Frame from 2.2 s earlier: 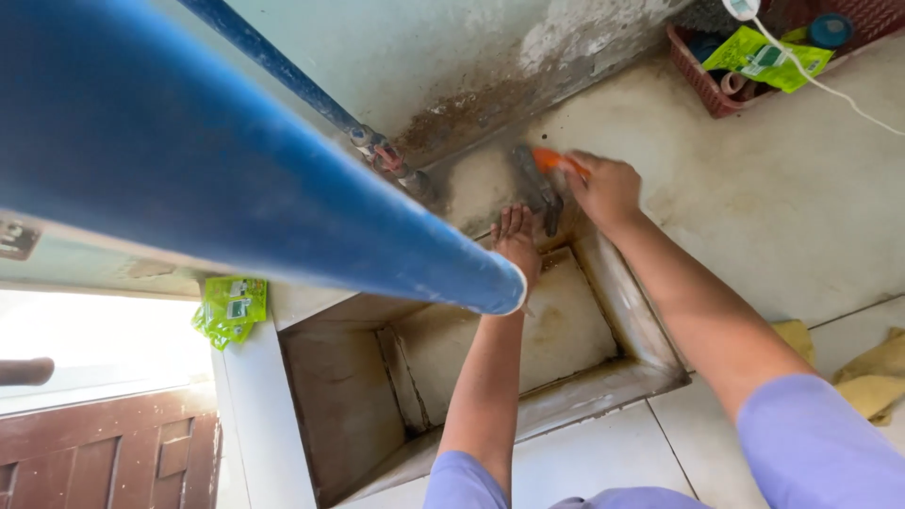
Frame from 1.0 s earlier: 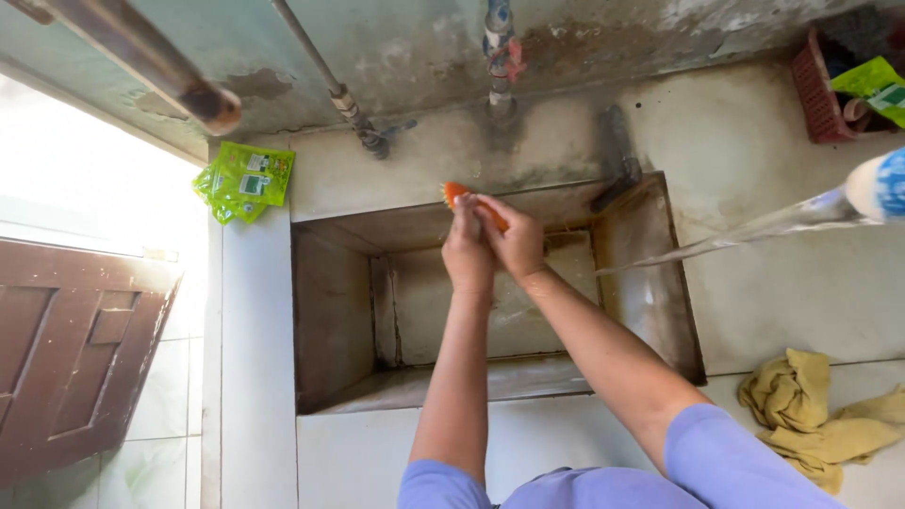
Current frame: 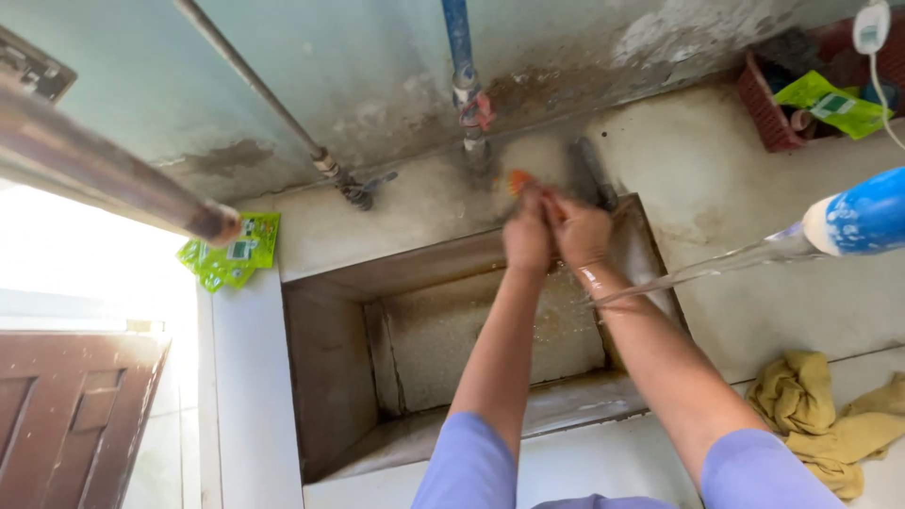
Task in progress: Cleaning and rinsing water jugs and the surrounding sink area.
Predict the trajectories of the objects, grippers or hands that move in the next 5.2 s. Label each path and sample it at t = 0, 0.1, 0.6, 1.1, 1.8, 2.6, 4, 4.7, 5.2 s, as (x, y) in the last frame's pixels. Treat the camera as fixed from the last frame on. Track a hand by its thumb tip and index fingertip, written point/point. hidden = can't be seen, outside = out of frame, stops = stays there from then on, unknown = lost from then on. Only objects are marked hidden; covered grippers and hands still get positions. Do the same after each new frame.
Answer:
orange scrub brush: (532, 191) (573, 182) (549, 160) (574, 189) (642, 215) (664, 180) (620, 115) (693, 207) (687, 171)
left hand: (540, 204)/(534, 188) (573, 201)/(572, 186) (557, 179)/(555, 164) (605, 220)/(587, 196) (643, 230)/(636, 210) (648, 193)/(652, 175) (631, 123)/(628, 117) (677, 222)/(678, 203) (674, 188)/(679, 177)
right hand: (545, 198)/(544, 187) (582, 192)/(583, 182) (561, 173)/(560, 158) (592, 221)/(592, 222) (662, 219)/(663, 206) (683, 185)/(684, 174) (654, 116)/(652, 112) (711, 211)/(710, 197) (711, 184)/(710, 173)

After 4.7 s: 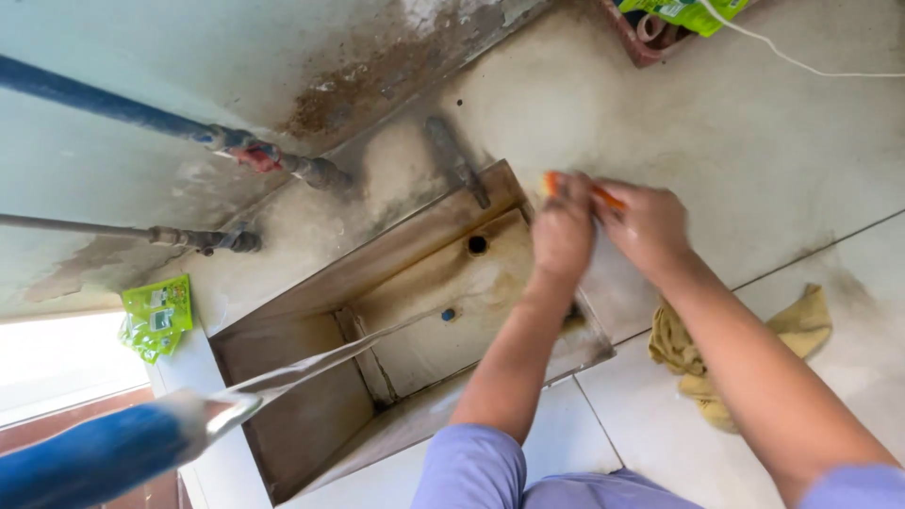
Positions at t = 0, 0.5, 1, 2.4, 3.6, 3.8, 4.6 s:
orange scrub brush: (580, 189) (566, 146) (600, 271) (522, 331) (512, 298) (511, 293) (555, 378)
left hand: (573, 204)/(571, 181) (567, 161)/(571, 146) (588, 273)/(601, 255) (516, 333)/(529, 318) (528, 327)/(537, 329) (507, 282)/(514, 281) (550, 331)/(563, 358)
right hand: (588, 199)/(588, 181) (582, 168)/(582, 153) (614, 294)/(615, 281) (514, 380)/(520, 375) (512, 372)/(520, 376) (500, 332)/(509, 335) (554, 407)/(560, 398)

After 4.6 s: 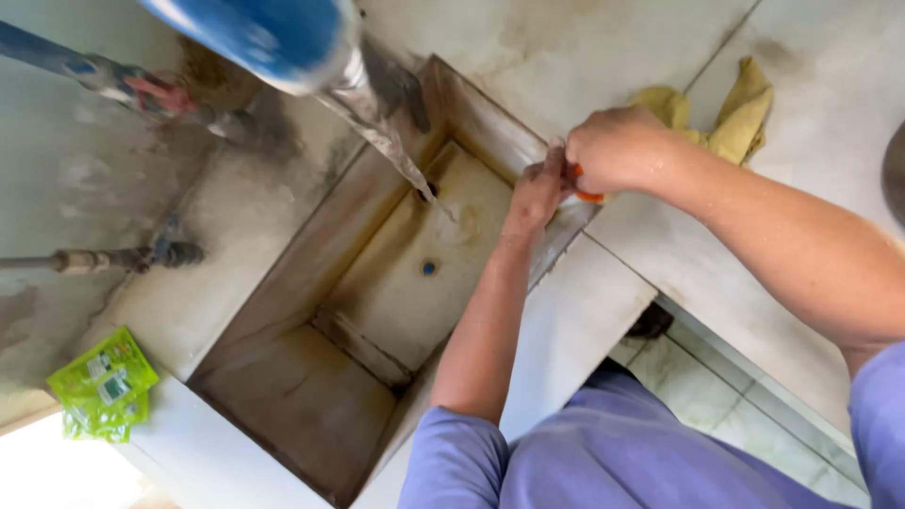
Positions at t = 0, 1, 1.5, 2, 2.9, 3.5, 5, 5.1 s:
orange scrub brush: (577, 180) (543, 234) (470, 347) (503, 208) (397, 276) (331, 276) (320, 231) (316, 228)
left hand: (552, 146)/(576, 175) (523, 197)/(535, 216) (463, 305)/(476, 323) (477, 185)/(490, 179) (406, 269)/(421, 264) (338, 266)/(348, 256) (339, 229)/(341, 215) (336, 225)/(335, 211)
right hand: (589, 186)/(590, 179) (533, 223)/(543, 216) (472, 327)/(463, 324) (502, 210)/(501, 205) (425, 298)/(415, 288) (335, 284)/(347, 281) (343, 246)/(333, 245) (339, 245)/(327, 243)

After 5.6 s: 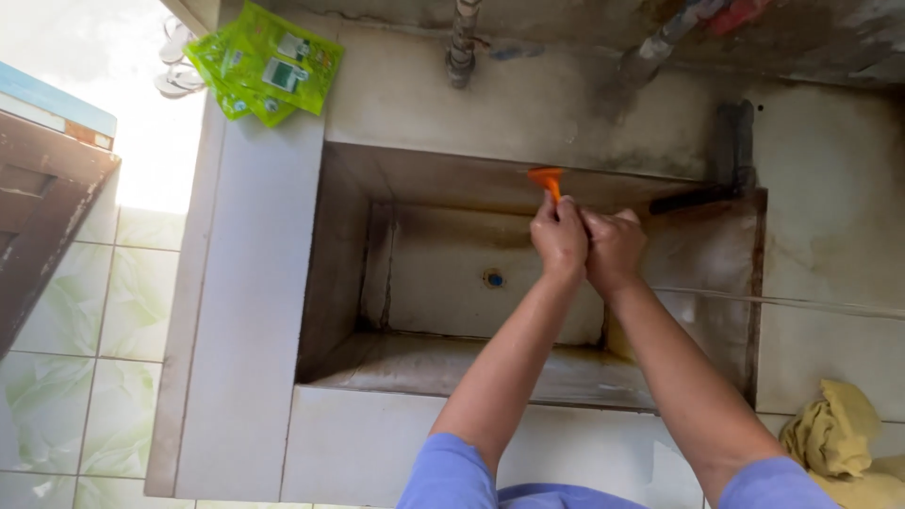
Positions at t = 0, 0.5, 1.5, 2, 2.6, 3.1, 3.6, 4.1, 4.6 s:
orange scrub brush: (552, 185) (554, 199) (561, 189) (530, 187) (458, 178) (389, 178) (346, 174) (382, 186) (398, 182)
left hand: (564, 198)/(566, 196) (560, 212)/(563, 208) (562, 211)/(560, 199) (536, 210)/(530, 192) (467, 200)/(458, 186) (397, 184)/(397, 174) (359, 184)/(357, 169) (393, 196)/(396, 186) (418, 202)/(421, 196)
right hand: (572, 220)/(573, 211) (578, 234)/(574, 222) (572, 230)/(570, 219) (547, 230)/(546, 212) (475, 215)/(473, 206) (410, 210)/(406, 199) (362, 203)/(357, 199) (398, 218)/(394, 206) (419, 217)/(416, 213)

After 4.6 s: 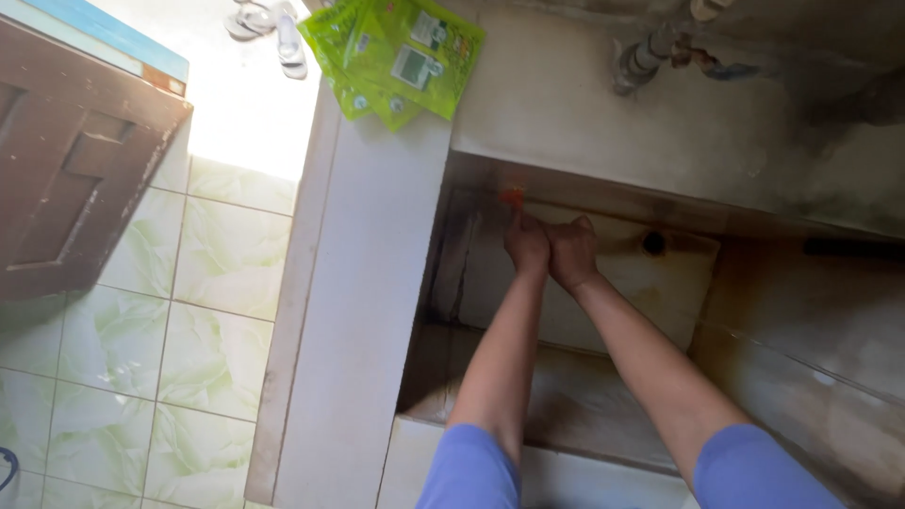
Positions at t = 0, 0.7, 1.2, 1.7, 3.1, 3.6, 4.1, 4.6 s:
orange scrub brush: (513, 199) (558, 206) (634, 214) (762, 221) (892, 468) outside outside outside
left hand: (530, 219)/(530, 211) (567, 228)/(564, 215) (634, 235)/(628, 214) (755, 248)/(734, 218) (860, 447)/(857, 445) outside outside outside
right hand: (542, 244)/(539, 240) (582, 252)/(584, 249) (657, 269)/(656, 247) (767, 291)/(775, 280) outside outside outside outside

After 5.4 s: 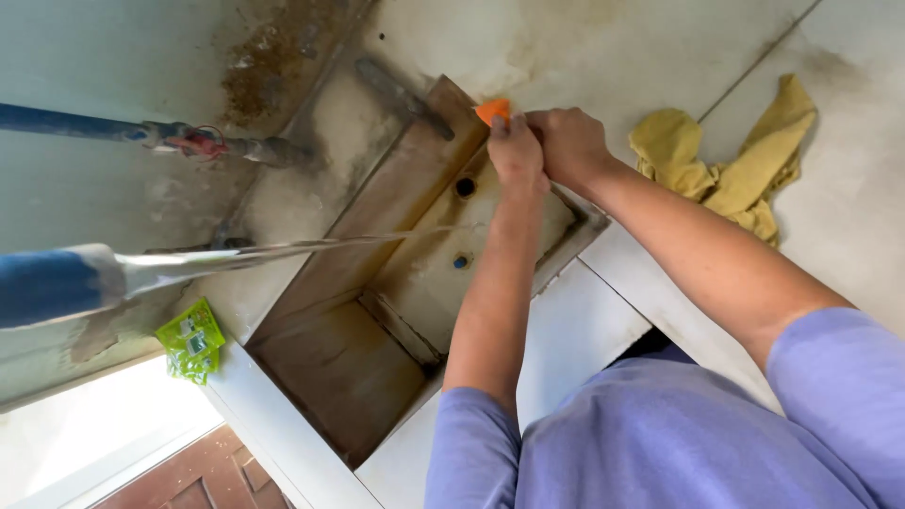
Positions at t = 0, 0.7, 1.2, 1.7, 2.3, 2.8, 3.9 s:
orange scrub brush: (496, 115) (432, 66) (389, 10) outside (572, 58) outside (562, 151)
left hand: (516, 113)/(514, 110) (451, 57)/(458, 61) (418, 26)/(423, 19) outside (596, 68)/(588, 67) (530, 3)/(530, 1) (578, 163)/(567, 147)
right hand: (524, 136)/(524, 136) (458, 73)/(458, 73) (419, 22)/(410, 19) outside (599, 83)/(596, 77) (532, 15)/(530, 19) (580, 184)/(579, 178)

